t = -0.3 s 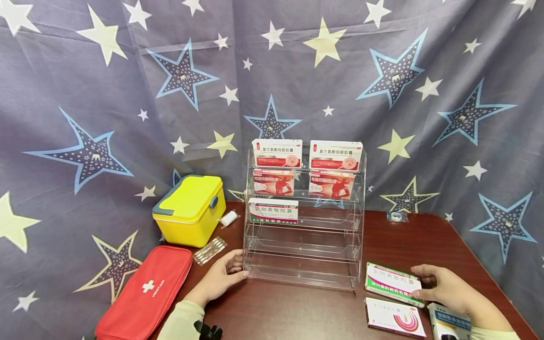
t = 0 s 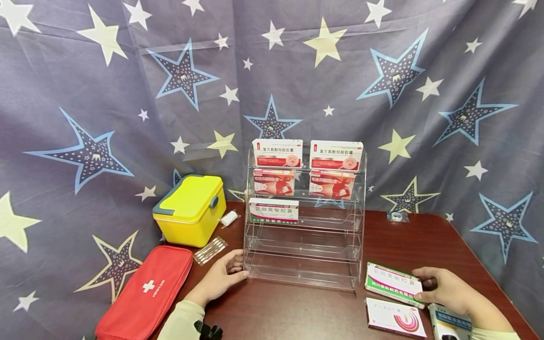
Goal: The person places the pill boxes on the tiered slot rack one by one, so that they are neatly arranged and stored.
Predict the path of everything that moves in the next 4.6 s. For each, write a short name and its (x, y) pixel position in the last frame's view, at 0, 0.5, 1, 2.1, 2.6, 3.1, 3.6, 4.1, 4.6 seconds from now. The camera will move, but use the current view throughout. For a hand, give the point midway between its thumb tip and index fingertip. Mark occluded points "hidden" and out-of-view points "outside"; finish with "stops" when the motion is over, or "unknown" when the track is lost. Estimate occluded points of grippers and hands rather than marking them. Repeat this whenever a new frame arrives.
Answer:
white and green pill box with magenta stripe: (394, 284) (395, 285) (395, 280) (409, 197) (340, 189) (331, 205) (328, 212) stops
right hand: (406, 283) (407, 285) (412, 275) (435, 209) (365, 190) (348, 201) (345, 208) stops

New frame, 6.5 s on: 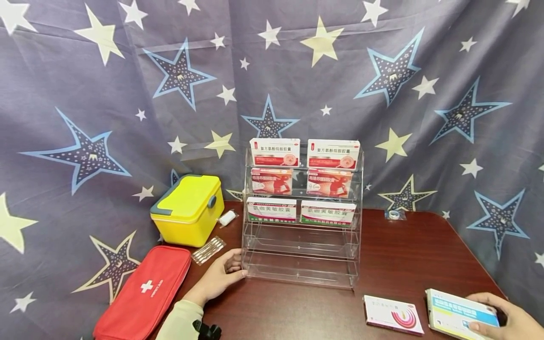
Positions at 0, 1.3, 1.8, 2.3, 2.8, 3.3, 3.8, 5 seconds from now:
white and blue pill box: (462, 316) (452, 294) (444, 251) (327, 227) (283, 226) (271, 232) stops
right hand: (456, 309) (463, 290) (462, 259) (346, 224) (295, 225) (282, 230) (278, 230) (292, 237)

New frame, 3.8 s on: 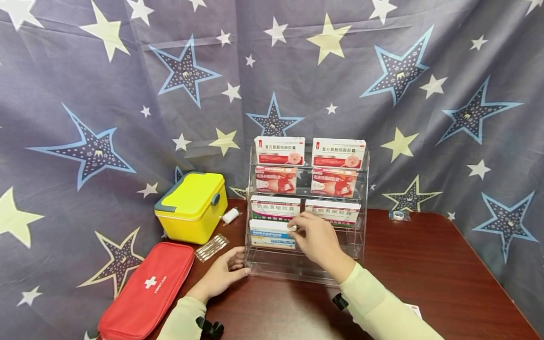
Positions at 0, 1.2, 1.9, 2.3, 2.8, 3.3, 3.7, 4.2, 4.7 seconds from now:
white pill box with red swirl: (397, 316) (397, 316) (397, 316) (397, 316) (397, 314) (397, 305) (397, 302) (405, 265) (359, 223)
right hand: (282, 229) (296, 236) (400, 286) (406, 301) (407, 307) (408, 298) (408, 293) (421, 268) (379, 223)

